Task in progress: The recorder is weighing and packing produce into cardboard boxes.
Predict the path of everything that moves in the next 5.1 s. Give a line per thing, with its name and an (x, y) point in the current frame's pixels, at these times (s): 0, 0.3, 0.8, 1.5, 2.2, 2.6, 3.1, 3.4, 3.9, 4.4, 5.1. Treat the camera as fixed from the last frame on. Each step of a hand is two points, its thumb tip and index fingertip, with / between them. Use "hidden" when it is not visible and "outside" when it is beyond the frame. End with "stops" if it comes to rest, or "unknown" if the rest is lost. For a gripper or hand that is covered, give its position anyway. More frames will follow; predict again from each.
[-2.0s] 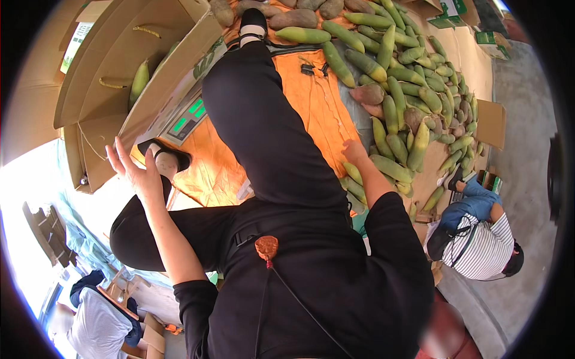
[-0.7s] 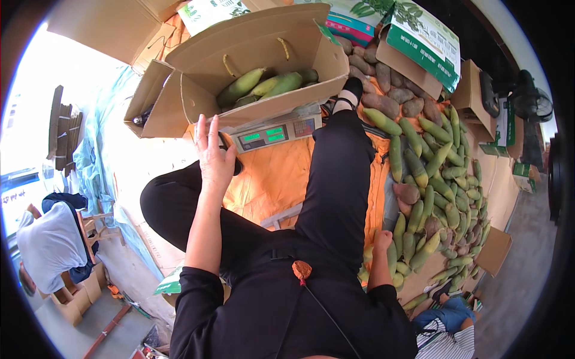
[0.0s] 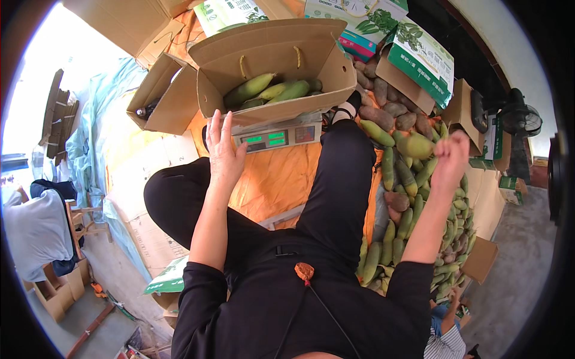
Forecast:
small yellow-green radish: (415, 145) (360, 65) (294, 91) stops
long green radish with root tail: hidden hidden hidden hidden hidden hidden (360, 227) (410, 161) (326, 62) (301, 75) (301, 75)
left hand: (243, 144)/(230, 114) (242, 144)/(230, 113) (242, 142)/(230, 112) (235, 139)/(222, 112) (232, 134)/(222, 109) (230, 135)/(219, 110) (229, 137)/(217, 111) (233, 138)/(223, 110) stops
right hand: (452, 138)/(452, 136) (425, 45)/(423, 30) (388, 96)/(385, 90) (353, 230)/(351, 228) (347, 247)/(352, 245) (330, 252)/(333, 256) (362, 224)/(373, 220) (419, 174)/(434, 170) (366, 68)/(381, 55) (382, 165)/(382, 162) (349, 232)/(349, 230)

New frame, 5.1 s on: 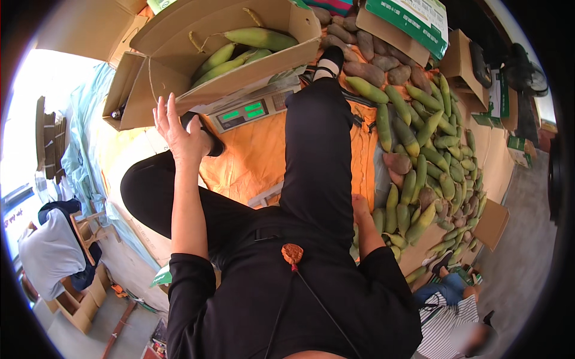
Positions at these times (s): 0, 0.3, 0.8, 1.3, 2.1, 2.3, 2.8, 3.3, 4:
open cardboard radish box with rope handles: (227, 54) (227, 54) (227, 54) (225, 42) (179, 65) (133, 111) (148, 208) (178, 236) (160, 250)
small yellow-green radish: (258, 56) (258, 56) (258, 56) (258, 56) (216, 76) (166, 116) (166, 204) hidden hidden
long green radish with root tail: (261, 39) (261, 39) (261, 39) (261, 39) (214, 51) (158, 91) (151, 187) hidden hidden
left hand: (195, 118)/(173, 94) (193, 117)/(172, 93) (152, 99)/(132, 84) (156, 88)/(149, 83) (136, 111)/(138, 107) (108, 163)/(111, 159) (123, 234)/(124, 233) (140, 244)/(135, 241) (111, 202)/(104, 195)
right hand: (348, 198)/(348, 196) (355, 195)/(355, 192) (363, 134)/(362, 131) (319, 13)/(320, 13) (262, 10)/outside (188, 39)/(191, 24) (165, 179)/(166, 170) (157, 211)/(154, 207) (209, 61)/(208, 54)

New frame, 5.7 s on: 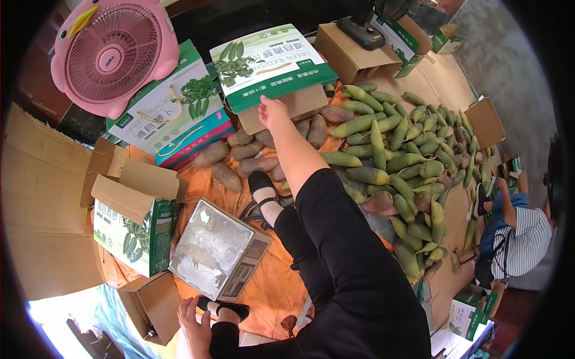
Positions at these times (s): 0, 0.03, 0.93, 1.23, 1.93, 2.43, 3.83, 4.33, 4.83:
green and white cardboard radish box: (271, 74) (270, 75) (316, 158) (340, 213) outside (176, 339) (193, 287) (182, 281) (185, 277)
left hand: (207, 316)/(196, 302) (206, 316)/(196, 302) (201, 317)/(192, 306) (200, 331)/(194, 322) (245, 333)/(238, 328) (198, 325)/(193, 320) (190, 317)/(183, 309) (185, 320)/(177, 312) (185, 319)/(178, 310)
right hand: (259, 95)/(262, 100) (259, 94)/(262, 98) (299, 77)/(293, 80) (240, 125)/(235, 119) (168, 344)/(168, 339) (215, 261)/(208, 251) (375, 293)/(373, 287) (376, 309)/(373, 305) (368, 309)/(367, 304)

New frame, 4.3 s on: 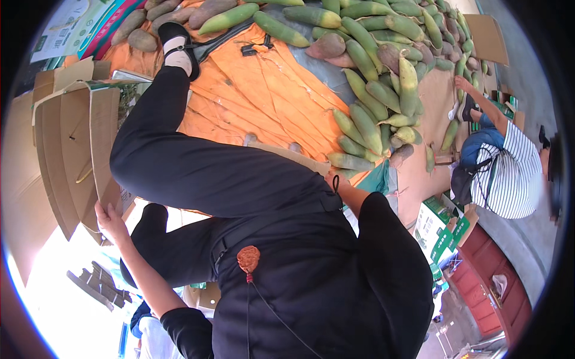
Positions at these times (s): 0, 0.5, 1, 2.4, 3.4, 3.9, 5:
green and white cardboard radish box: (83, 157) (86, 152) (94, 151) (97, 153) (95, 146) (89, 147) (88, 154)
green radish: hidden hidden hidden hidden hidden (327, 95) (124, 120)
left hand: (108, 205)/(101, 198) (108, 203)/(101, 196) (113, 203)/(106, 196) (111, 195)/(106, 188) (112, 198)/(107, 189) (112, 195)/(109, 185) (113, 195)/(111, 185)
right hand: (331, 189)/(328, 182) (323, 187)/(322, 181) (324, 173)/(324, 167) (168, 50)/(162, 44) (335, 133)/(333, 123) (318, 98)/(320, 85) (87, 132)/(71, 127)

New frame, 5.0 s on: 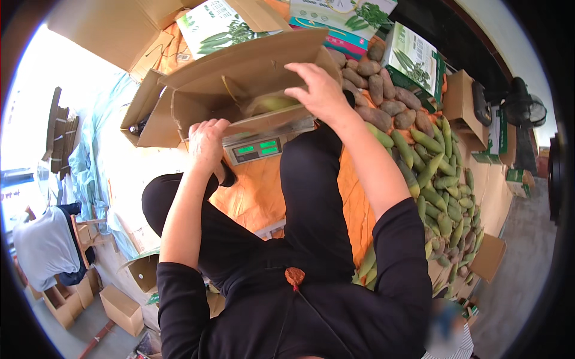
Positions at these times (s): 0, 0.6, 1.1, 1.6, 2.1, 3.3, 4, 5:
green and white cardboard radish box: (247, 87) (250, 92) (240, 88) (251, 85) (248, 82) (249, 86) (251, 89) (262, 89)
dark green radish with yellow tip: hidden hidden hidden hidden hidden (310, 75) (236, 110) (236, 110)
left hand: (219, 133)/(226, 126) (205, 129)/(211, 117) (196, 125)/(200, 114) (205, 132)/(209, 122) (205, 135)/(211, 124) (219, 135)/(228, 127) (215, 129)/(222, 118) (212, 124)/(217, 112)
right hand: (291, 90)/(290, 68) (365, 225)/(367, 221) (331, 274)/(330, 266) (323, 280)/(324, 268) (330, 277)/(335, 267) (325, 79)/(336, 58) (409, 120)/(407, 114) (360, 262)/(364, 259)

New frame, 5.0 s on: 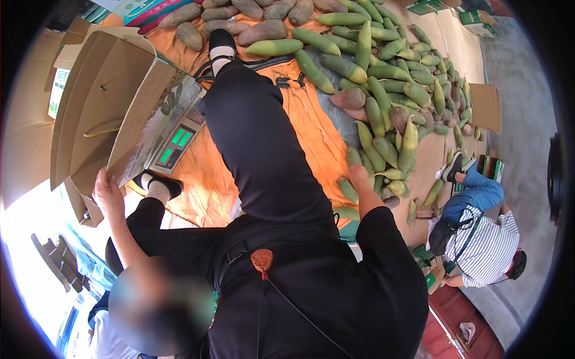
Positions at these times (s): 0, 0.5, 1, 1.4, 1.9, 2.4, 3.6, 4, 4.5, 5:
green and white cardboard radish box: (121, 112) (118, 118) (109, 123) (106, 121) (103, 125) (102, 129) (112, 123) (110, 125) (109, 120) (105, 123)
large pale green radish: (355, 160) (347, 159) (343, 144) (339, 128) (329, 98) (123, 55) hidden (125, 105) stops
left hand: (110, 177)/(105, 165) (106, 186)/(102, 175) (110, 187)/(105, 175) (116, 185)/(117, 177) (115, 185)/(117, 175) (114, 182)/(115, 172) (105, 182)/(101, 172) (107, 184)/(102, 174) (113, 182)/(109, 171) (115, 180)/(116, 171)
right hand: (348, 174)/(350, 169) (342, 163)/(352, 147) (331, 168)/(330, 163) (335, 173)/(336, 166) (333, 105)/(342, 84) (138, 27)/outside (330, 193)/(329, 188) (330, 203)/(325, 195) (336, 177)/(334, 173) (331, 98)/(333, 83)

